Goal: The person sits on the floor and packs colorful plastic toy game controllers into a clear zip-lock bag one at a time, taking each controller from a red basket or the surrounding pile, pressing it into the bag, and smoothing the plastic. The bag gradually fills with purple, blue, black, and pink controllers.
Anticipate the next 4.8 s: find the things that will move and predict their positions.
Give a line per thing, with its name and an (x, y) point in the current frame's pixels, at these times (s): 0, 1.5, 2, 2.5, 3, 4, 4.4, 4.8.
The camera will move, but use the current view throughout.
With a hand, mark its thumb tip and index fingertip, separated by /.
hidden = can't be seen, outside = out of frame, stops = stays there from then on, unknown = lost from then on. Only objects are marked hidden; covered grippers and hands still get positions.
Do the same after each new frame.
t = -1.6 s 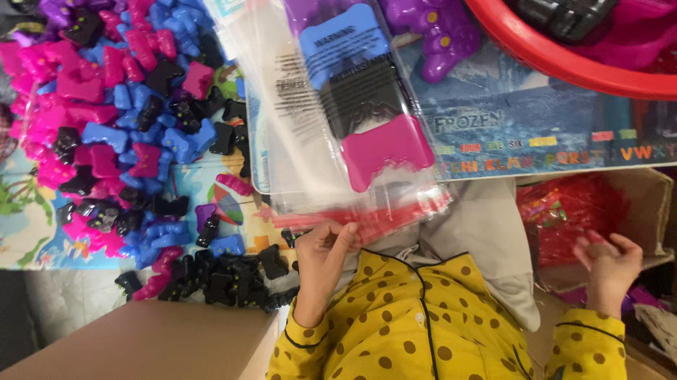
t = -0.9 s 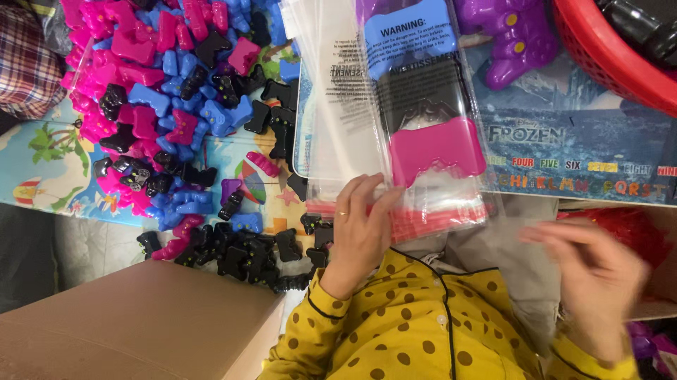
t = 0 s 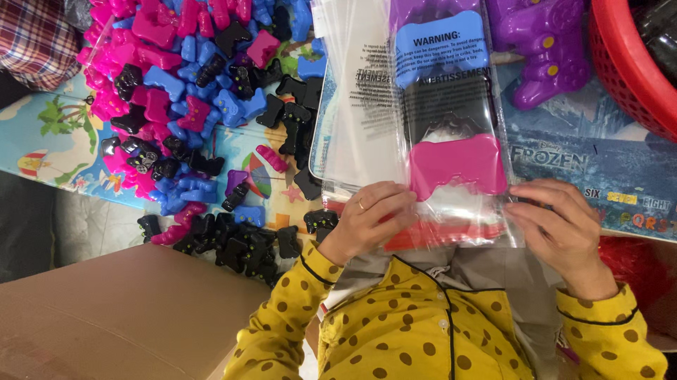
clear bag filled with four toy controllers: (446, 97) (444, 106) (443, 107) (440, 113) stops
left hand: (408, 217)/(410, 212) (406, 216)/(421, 212) (406, 220)/(410, 214) (394, 220)/(381, 228) (395, 231)/(392, 228) (394, 214)/(390, 222) stops
right hand: (511, 208)/(512, 202) (507, 216)/(503, 208) (510, 216)/(501, 213) (507, 220)/(505, 220) (503, 222)/(502, 219) (507, 207)/(511, 217) stops

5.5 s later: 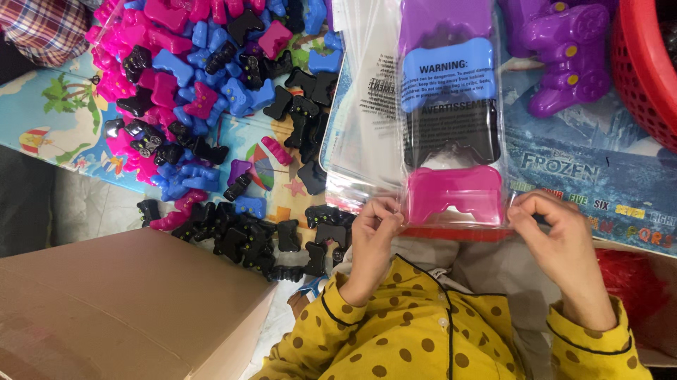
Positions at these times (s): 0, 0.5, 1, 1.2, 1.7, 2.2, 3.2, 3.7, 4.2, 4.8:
clear bag filled with four toy controllers: (451, 120) (451, 115) (453, 113) (454, 114) (455, 111) (459, 112) (438, 109) (472, 109) (467, 104) (463, 104)
left hand: (398, 216)/(391, 222) (402, 216)/(392, 203) (401, 195)/(406, 192) (403, 192)/(408, 192) (405, 192)/(416, 194) (409, 195)/(419, 197) (462, 207)/(478, 178) (434, 226)/(407, 206) (441, 219)/(408, 200) (431, 215)/(415, 195)
right hand: (512, 210)/(518, 218) (517, 203)/(514, 210) (520, 196)/(513, 203) (528, 197)/(541, 187) (435, 216)/(421, 193) (431, 224)/(418, 192) (516, 203)/(516, 181) (453, 211)/(443, 192) (433, 205)/(424, 200) (422, 201)/(433, 196)

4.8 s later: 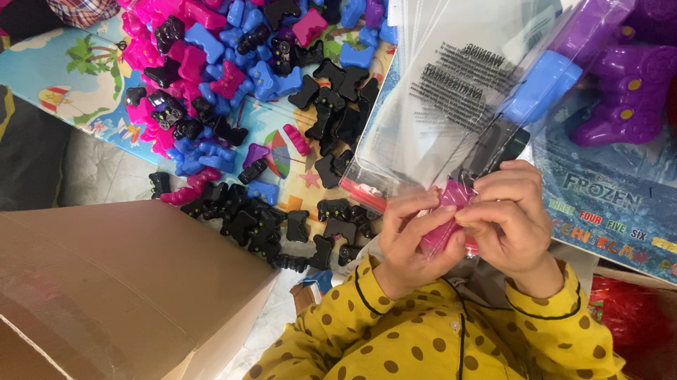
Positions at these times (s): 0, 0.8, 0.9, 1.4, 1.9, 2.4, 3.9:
clear bag filled with four toy controllers: (513, 125) (521, 143) (516, 144) (450, 123) (435, 69) (290, 115) hidden
left hand: (461, 230)/(450, 209) (462, 242)/(471, 213) (469, 247)/(479, 221) (401, 189)/(383, 143) (396, 133)/(370, 84) (288, 182)/(257, 153) (345, 199)/(342, 188)
right hand: (454, 215)/(467, 212) (508, 236)/(544, 182) (493, 242)/(544, 183) (461, 233)/(489, 162) (446, 196)/(481, 134) (358, 227)/(360, 174) (362, 246)/(355, 201)

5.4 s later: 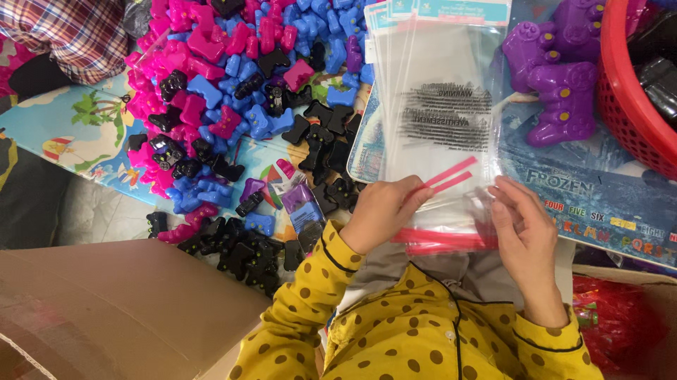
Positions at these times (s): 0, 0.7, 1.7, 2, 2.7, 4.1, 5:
clear plastic bag with warning label: (444, 114) (458, 120) (481, 127) (454, 114) (440, 127) (452, 126) (452, 123)
large purple toy controller: (564, 102) (564, 102) (564, 102) (564, 102) (564, 102) (525, 160) (535, 212)
left hand: (432, 197)/(424, 194) (448, 207)/(451, 201) (498, 288)/(489, 267) (459, 230)/(449, 213) (461, 220)/(460, 210) (457, 228)/(458, 217) (462, 229)/(464, 216)
right hand: (497, 203)/(498, 181) (497, 210)/(518, 175) (548, 190)/(547, 159) (495, 210)/(471, 187) (510, 195)/(524, 160) (528, 207)/(537, 188) (524, 238)/(502, 230)

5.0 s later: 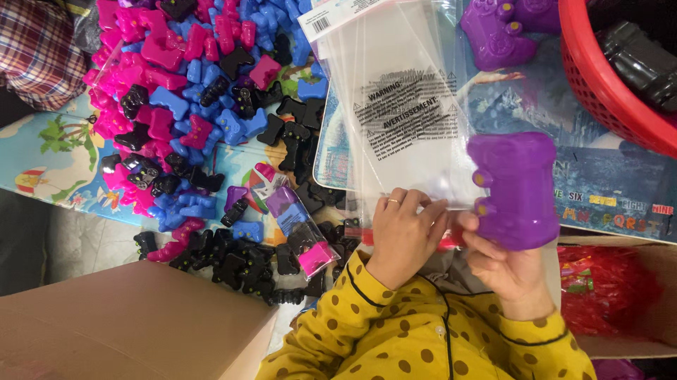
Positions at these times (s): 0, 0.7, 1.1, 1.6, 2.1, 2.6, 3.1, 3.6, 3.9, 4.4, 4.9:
large purple toy controller: (514, 190) (550, 237) (507, 235) (481, 215) (469, 223) (468, 224) (496, 199) (500, 204) (491, 216) (516, 204) (518, 204)
left hand: (444, 214)/(445, 200) (479, 242)/(478, 231) (484, 260)/(488, 220) (464, 248)/(469, 214) (463, 254)/(466, 231) (463, 254)/(465, 224) (427, 212)/(446, 199) (479, 242)/(472, 216) (474, 244)/(481, 208) (453, 223)/(464, 215) (450, 225)/(460, 222)
right hand: (508, 215)/(485, 210) (553, 247)/(508, 237) (522, 228)/(476, 233) (500, 245)/(516, 198) (485, 256)/(514, 209) (486, 254)/(516, 206) (519, 233)/(536, 190) (524, 244)/(541, 199) (521, 259)/(540, 211) (548, 246)/(539, 207) (549, 244)/(542, 204)

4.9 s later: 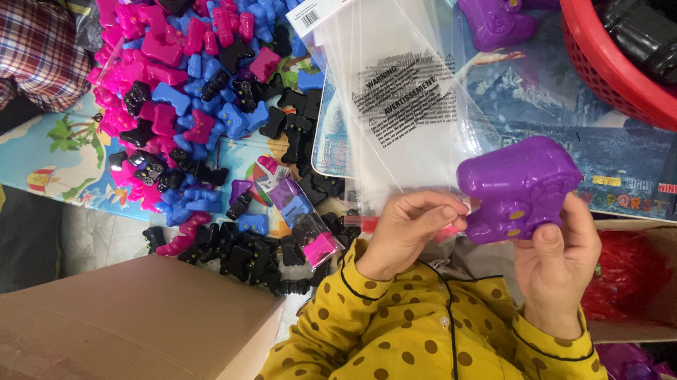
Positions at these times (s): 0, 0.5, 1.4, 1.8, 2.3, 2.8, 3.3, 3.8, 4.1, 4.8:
clear plastic bag with warning label: (408, 103) (408, 104) (406, 105) (407, 105) (400, 106) (405, 114) (393, 114) (405, 111) (407, 110) (426, 103)
large purple toy controller: (518, 187) (509, 171) (485, 191) (581, 190) (544, 205) (500, 221) (518, 198) (485, 212) (482, 214) (468, 199)
left hand: (450, 212)/(461, 208) (464, 218)/(463, 211) (463, 208)/(463, 166) (466, 215)/(457, 186) (451, 204)/(452, 188) (459, 198)/(463, 190) (456, 209)/(471, 186) (462, 210)/(464, 199) (463, 225)/(465, 213) (457, 250)/(438, 201)
right hand: (552, 228)/(545, 189) (533, 211)/(543, 174) (533, 215)/(550, 167) (628, 205)/(632, 186) (592, 216)/(588, 197) (536, 223)/(543, 206) (549, 204)/(569, 186) (503, 226)/(524, 208) (494, 229)/(520, 209) (492, 211)/(508, 197)

